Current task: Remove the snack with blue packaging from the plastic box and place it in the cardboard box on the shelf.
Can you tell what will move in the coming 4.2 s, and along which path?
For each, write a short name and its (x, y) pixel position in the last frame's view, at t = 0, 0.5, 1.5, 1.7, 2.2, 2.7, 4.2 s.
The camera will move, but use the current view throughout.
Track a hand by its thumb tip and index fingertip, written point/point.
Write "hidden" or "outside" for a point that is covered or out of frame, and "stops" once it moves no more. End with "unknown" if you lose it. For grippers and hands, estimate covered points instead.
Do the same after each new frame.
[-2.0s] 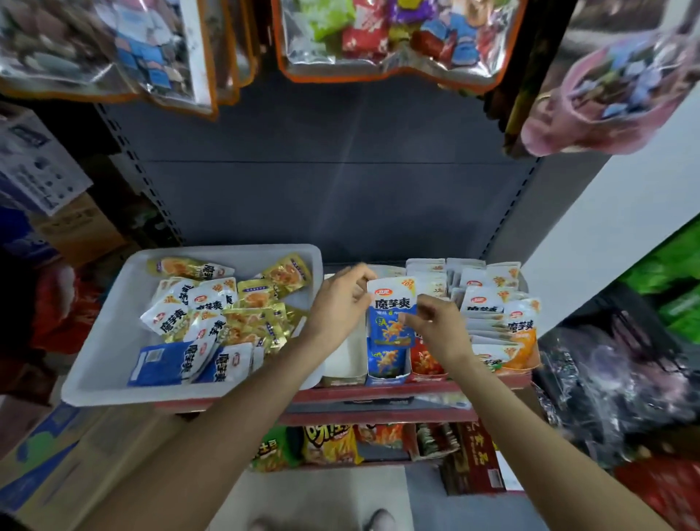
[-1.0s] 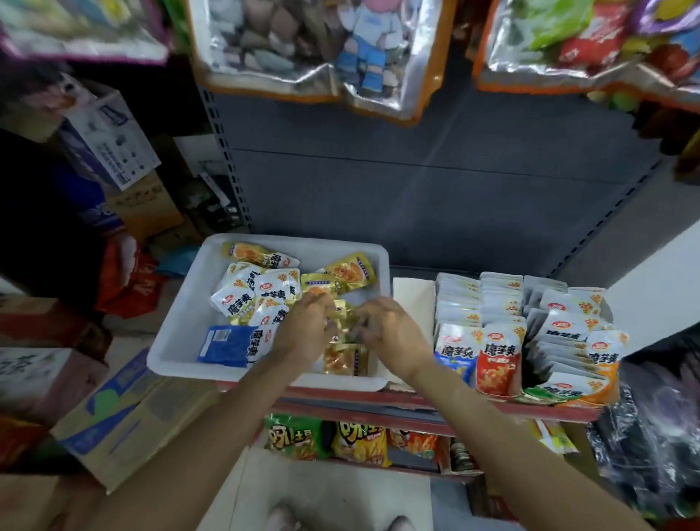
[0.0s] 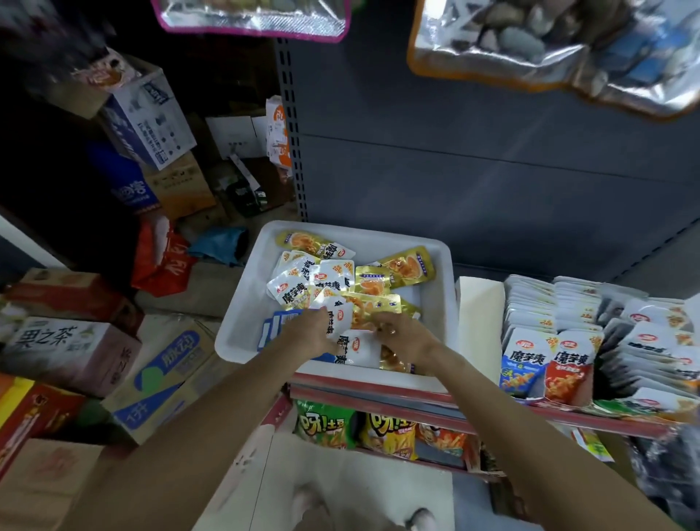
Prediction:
blue snack packet: (319, 322) (354, 315) (537, 351) (524, 363) stops
blue snack packet: hidden (317, 339) (317, 339) (317, 339) (317, 339) (331, 344) (588, 277)
left hand: (340, 348)/(320, 332) (360, 313)/(337, 326) (540, 332)/(547, 305) (519, 338)/(534, 310) (382, 321)/(378, 305) (315, 319)/(309, 331) (517, 332)/(516, 324)
right hand: (375, 331)/(368, 316) (379, 330)/(374, 305) (571, 339)/(559, 324) (552, 346)/(534, 318) (431, 332)/(416, 314) (369, 352)/(357, 341) (575, 276)/(571, 271)

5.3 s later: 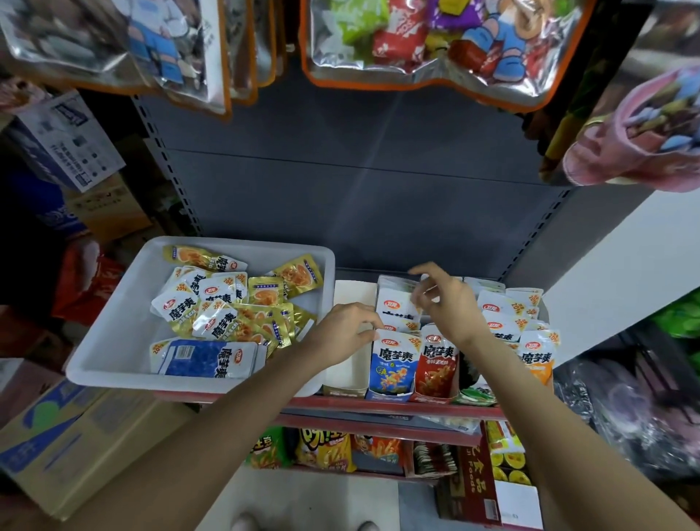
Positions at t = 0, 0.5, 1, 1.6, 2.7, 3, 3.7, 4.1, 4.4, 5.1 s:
blue snack packet: (208, 359) (208, 359) (214, 359) (220, 343) (420, 265) (418, 267) (397, 296) (389, 293) hidden hidden
blue snack packet: hidden hidden hidden hidden (206, 359) (206, 359) (206, 359) (206, 359) (206, 359) (241, 348)
left hand: (378, 326)/(381, 323) (352, 317)/(357, 305) (208, 362)/(206, 356) (225, 372)/(230, 321) (390, 338)/(381, 304) (382, 332)/(379, 309) (382, 327)/(383, 303) (367, 329)/(370, 303) (260, 327)/(266, 332) (226, 365)/(215, 345)
right hand: (417, 293)/(411, 278) (389, 303)/(376, 297) (243, 365)/(245, 345) (261, 311)/(256, 317) (432, 251)/(444, 263) (431, 258)/(438, 265) (412, 293)/(412, 279) (404, 294)/(393, 287) (312, 304)/(298, 294) (245, 330)/(247, 339)

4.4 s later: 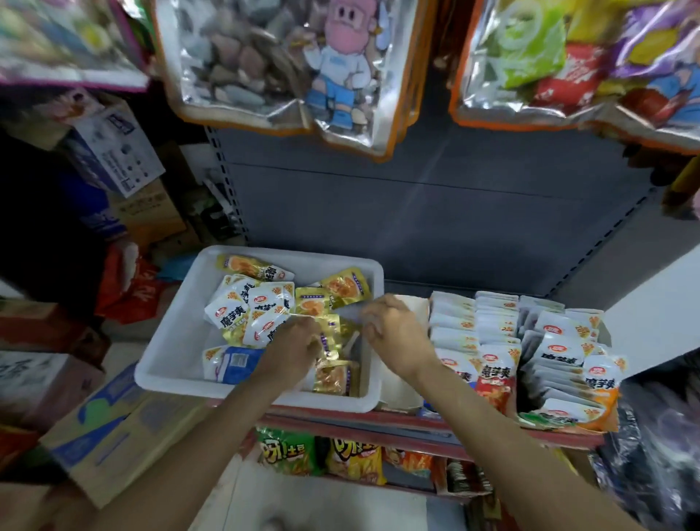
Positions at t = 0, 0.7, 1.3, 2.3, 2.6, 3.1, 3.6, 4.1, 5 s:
blue snack packet: (241, 365) (285, 357) (370, 306) (463, 298) (450, 305) (440, 303) hidden hidden hidden
blue snack packet: hidden hidden (251, 367) (251, 367) (251, 367) (251, 367) (276, 370) (285, 335) (479, 272)
left hand: (315, 339)/(320, 344) (280, 376)/(267, 354) (350, 297)/(344, 303) (424, 324)/(437, 316) (422, 325)/(438, 314) (400, 327)/(410, 313) (257, 353)/(268, 339) (266, 360)/(268, 334) (414, 313)/(428, 289)
right hand: (371, 319)/(355, 309) (297, 342)/(299, 350) (366, 293)/(368, 291) (477, 286)/(495, 295) (472, 295)/(464, 291) (461, 312)/(448, 308) (305, 352)/(297, 351) (282, 323)/(276, 325) (518, 258)/(518, 263)

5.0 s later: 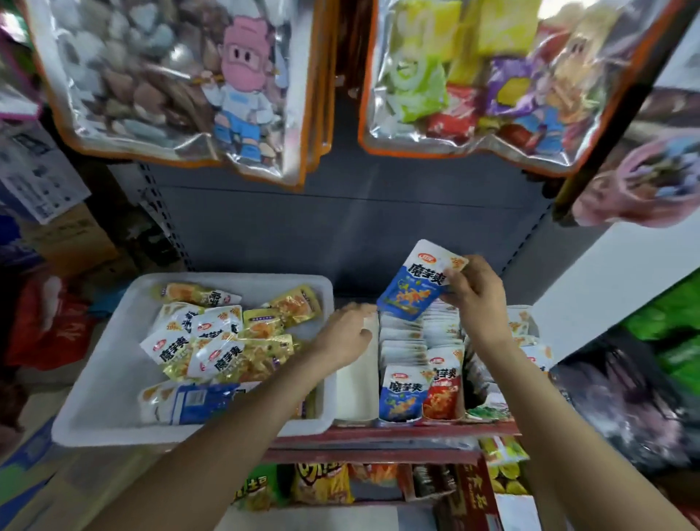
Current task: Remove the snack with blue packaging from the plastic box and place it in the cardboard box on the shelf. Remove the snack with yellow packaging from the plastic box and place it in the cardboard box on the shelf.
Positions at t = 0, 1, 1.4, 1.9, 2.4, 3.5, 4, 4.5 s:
blue snack packet: (419, 280) (398, 317) (391, 315) hidden hidden hidden hidden hidden
blue snack packet: (212, 402) (212, 402) (212, 402) (212, 402) (217, 392) (422, 308) (411, 330) (393, 340)
left hand: (362, 326)/(375, 301) (375, 334)/(377, 306) (370, 336)/(375, 314) (220, 373)/(234, 369) (216, 409)/(218, 377) (379, 345)/(385, 328) (378, 345)/(382, 324) (326, 353)/(335, 338)
right hand: (450, 265)/(449, 270) (417, 303)/(409, 296) (409, 313)/(400, 314) (285, 371)/(278, 372) (248, 374)/(246, 380) (438, 285)/(447, 301) (421, 319)/(421, 321) (360, 348)/(352, 334)

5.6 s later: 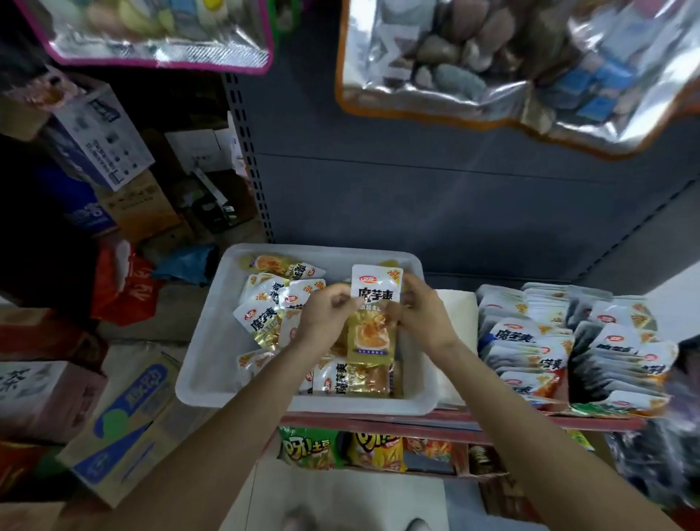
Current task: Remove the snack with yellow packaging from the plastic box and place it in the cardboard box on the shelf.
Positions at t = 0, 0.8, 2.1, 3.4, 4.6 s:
yellow snack packet: (373, 313) (457, 292) (449, 307) hidden hidden
yellow snack packet: hidden (325, 329) (340, 339) (473, 286) (456, 321)
left hand: (362, 298)/(361, 307) (435, 345)/(416, 283) (321, 348)/(311, 347) (435, 347)/(413, 297) (304, 360)/(287, 342)
right hand: (380, 303)/(383, 281) (472, 288)/(472, 276) (362, 349)/(360, 318) (483, 280)/(487, 273) (363, 341)/(355, 326)

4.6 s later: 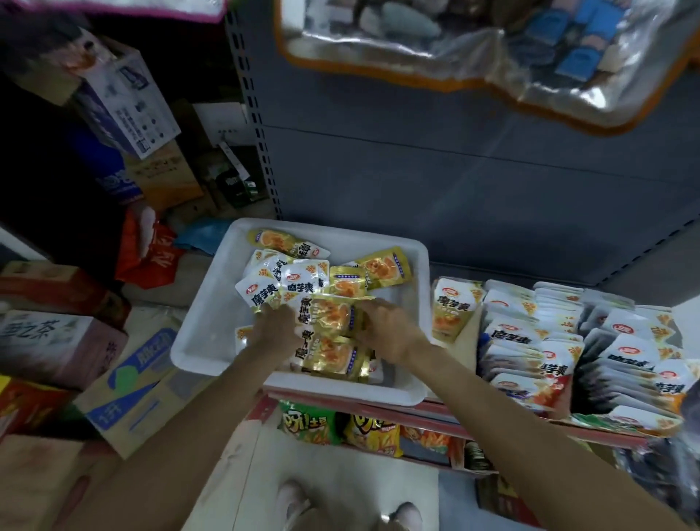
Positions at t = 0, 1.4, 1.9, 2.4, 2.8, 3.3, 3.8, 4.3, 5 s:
yellow snack packet: (325, 316) (488, 274) (463, 305) (458, 313) (454, 311) (454, 311) (454, 311) (454, 311) hidden
yellow snack packet: hidden (326, 313) (326, 313) (326, 313) (326, 313) (324, 310) (372, 298) (490, 283) (469, 314)
left hand: (300, 338)/(285, 319) (434, 336)/(424, 277) (430, 337)/(422, 277) (431, 332)/(422, 278) (313, 318)/(309, 302) (291, 311)/(282, 312) (355, 262)/(356, 256) (442, 341)/(424, 285) (434, 351)/(424, 286)
right hand: (358, 326)/(352, 310) (506, 249)/(507, 235) (485, 287)/(477, 277) (474, 291)/(460, 276) (365, 323)/(360, 306) (342, 351)/(336, 327) (383, 276)/(377, 253) (504, 269)/(508, 250) (488, 287)/(485, 276)

